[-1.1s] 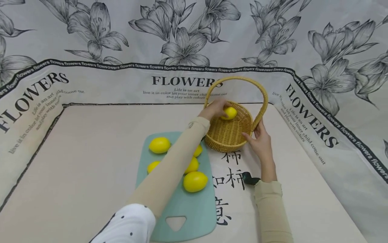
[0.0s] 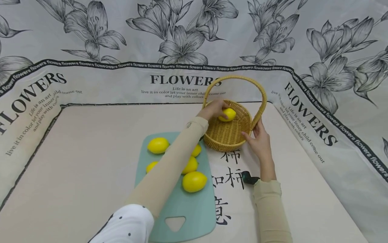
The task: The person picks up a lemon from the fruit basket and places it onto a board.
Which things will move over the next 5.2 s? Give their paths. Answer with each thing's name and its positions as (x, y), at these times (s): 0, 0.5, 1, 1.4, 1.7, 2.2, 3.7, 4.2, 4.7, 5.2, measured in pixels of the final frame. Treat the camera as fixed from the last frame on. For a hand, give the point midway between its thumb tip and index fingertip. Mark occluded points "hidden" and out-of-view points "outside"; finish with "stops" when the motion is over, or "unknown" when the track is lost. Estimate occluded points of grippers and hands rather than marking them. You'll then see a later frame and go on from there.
yellow lemon: (227, 115) (228, 116) (229, 118) (228, 118) (227, 120) (222, 121) (183, 150) (167, 172) (159, 194) (161, 193)
left hand: (235, 113) (236, 113) (236, 116) (236, 116) (234, 117) (229, 118) (190, 148) (173, 169) (167, 190) (170, 190)

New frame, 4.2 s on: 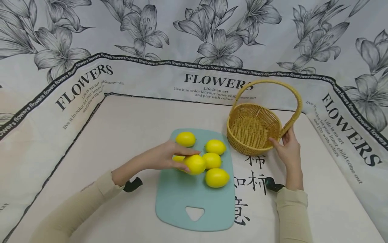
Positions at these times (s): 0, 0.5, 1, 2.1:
yellow lemon: (194, 165) (184, 184) stops
left hand: (200, 163) (191, 182) stops

